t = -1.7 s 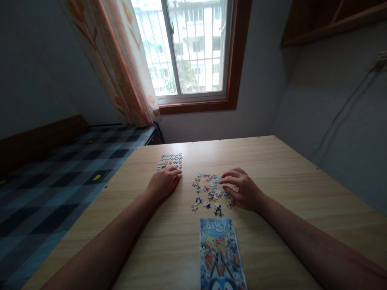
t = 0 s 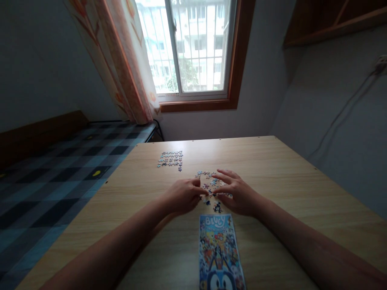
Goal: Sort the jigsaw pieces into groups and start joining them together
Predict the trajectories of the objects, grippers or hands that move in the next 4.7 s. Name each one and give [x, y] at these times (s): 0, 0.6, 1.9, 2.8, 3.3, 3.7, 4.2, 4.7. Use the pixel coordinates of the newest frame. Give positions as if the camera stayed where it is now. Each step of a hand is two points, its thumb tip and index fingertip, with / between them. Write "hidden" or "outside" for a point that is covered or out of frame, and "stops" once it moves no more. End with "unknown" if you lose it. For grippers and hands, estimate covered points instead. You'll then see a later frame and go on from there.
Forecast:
small multicoloured jigsaw piece: [207, 193] [206, 187] [192, 172] [175, 170] stops
left hand: [199, 196]/[210, 197] [200, 190]/[208, 189] [188, 172]/[192, 172] [173, 170]/[174, 171] [178, 170]/[178, 171] [179, 170]/[180, 171] [172, 167]/[173, 168] [174, 170]/[175, 169]
right hand: [220, 196]/[213, 195] [224, 199]/[221, 199] [224, 184]/[222, 186] [225, 180]/[223, 182] stops

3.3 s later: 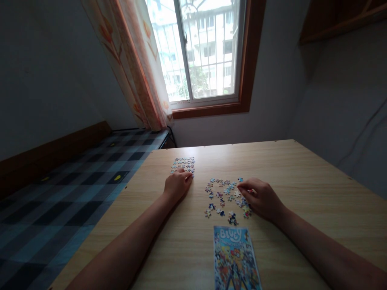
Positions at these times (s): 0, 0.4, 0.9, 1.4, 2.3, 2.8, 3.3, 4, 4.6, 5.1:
light blue jigsaw piece: hidden hidden hidden hidden hidden hidden hidden [229, 195] [227, 194] [192, 171]
left hand: [191, 176]/[191, 177] [192, 176]/[193, 177] [185, 173]/[186, 173] [187, 176]/[188, 175] [187, 172]/[188, 170] [188, 174]/[191, 171] [190, 176]/[194, 173] [191, 176]/[195, 175] [213, 191]/[215, 187] [193, 173]/[193, 175]
right hand: [241, 189]/[238, 190] [241, 189]/[238, 191] [242, 187]/[239, 188] [241, 187]/[239, 188] [233, 198]/[231, 198] [236, 200]/[235, 201] [236, 208]/[237, 209] [229, 198]/[230, 197] [229, 195]/[230, 196] [240, 187]/[236, 187]

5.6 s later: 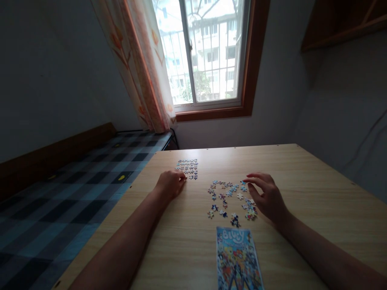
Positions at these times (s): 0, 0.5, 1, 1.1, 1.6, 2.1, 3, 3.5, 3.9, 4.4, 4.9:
blue and white jigsaw piece: [235, 217] [235, 217] [235, 217] [235, 217] [235, 217] [236, 214] [230, 194] [229, 194] [184, 175] [182, 178] [181, 177]
left hand: [186, 178]/[185, 181] [186, 178]/[186, 179] [186, 178]/[187, 178] [187, 178]/[187, 178] [191, 177]/[183, 184] [192, 177]/[184, 185] [228, 196]/[229, 193] [221, 193]/[229, 191] [182, 176]/[186, 175] [182, 181]/[181, 181] [181, 177]/[182, 178]
right hand: [250, 184]/[244, 182] [249, 185]/[243, 184] [249, 185]/[243, 186] [249, 185]/[243, 185] [241, 206]/[233, 208] [240, 212]/[238, 216] [231, 199]/[233, 201] [233, 197]/[233, 195] [250, 181]/[251, 181] stops

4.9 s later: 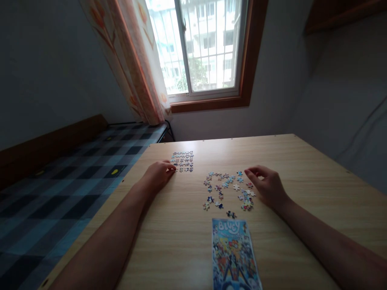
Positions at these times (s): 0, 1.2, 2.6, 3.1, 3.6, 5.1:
left hand: [175, 170]/[176, 171] [201, 181]/[190, 189] stops
right hand: [246, 171]/[246, 174] [246, 170]/[243, 168] [254, 191]/[248, 193] [257, 188]/[253, 191] [242, 182]/[239, 182] [251, 184]/[243, 184]

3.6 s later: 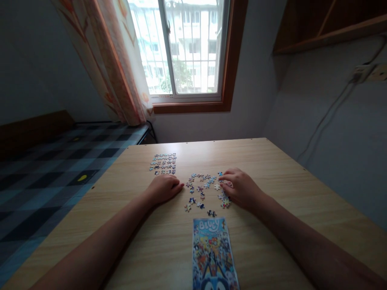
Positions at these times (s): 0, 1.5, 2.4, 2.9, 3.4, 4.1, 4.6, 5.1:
pale patterned jigsaw piece: hidden [220, 196] [220, 196] [220, 196] [220, 196] [218, 195] [215, 182] [196, 179]
left hand: [184, 185]/[174, 192] [184, 185]/[173, 192] [184, 185]/[174, 193] [184, 185]/[174, 192] [184, 185]/[174, 192] [184, 185]/[174, 192] [197, 187]/[199, 184] [189, 181]/[191, 182]
right hand: [223, 184]/[220, 183] [230, 185]/[224, 186] [228, 195]/[224, 193] [233, 188]/[223, 197] [227, 188]/[220, 190] [221, 194]/[219, 195] [217, 185]/[216, 182] [221, 182]/[216, 179]

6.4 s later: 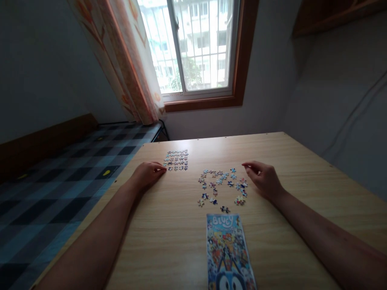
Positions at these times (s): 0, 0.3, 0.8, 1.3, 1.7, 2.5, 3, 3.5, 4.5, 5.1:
left hand: [165, 171]/[167, 171] [167, 168]/[166, 168] [197, 173]/[192, 180] [196, 171]/[189, 181] [199, 169]/[194, 178] [195, 169]/[198, 172] [197, 173]/[204, 172] [201, 176]/[206, 171] [196, 173]/[202, 174] [195, 175]/[200, 180]
right hand: [247, 168]/[242, 167] [247, 166]/[242, 165] [243, 170]/[234, 166] [245, 166]/[237, 164] [243, 162]/[237, 159] [236, 171]/[227, 171] [227, 175]/[220, 172] [228, 172]/[222, 167] [221, 177]/[215, 169] [231, 170]/[224, 173]

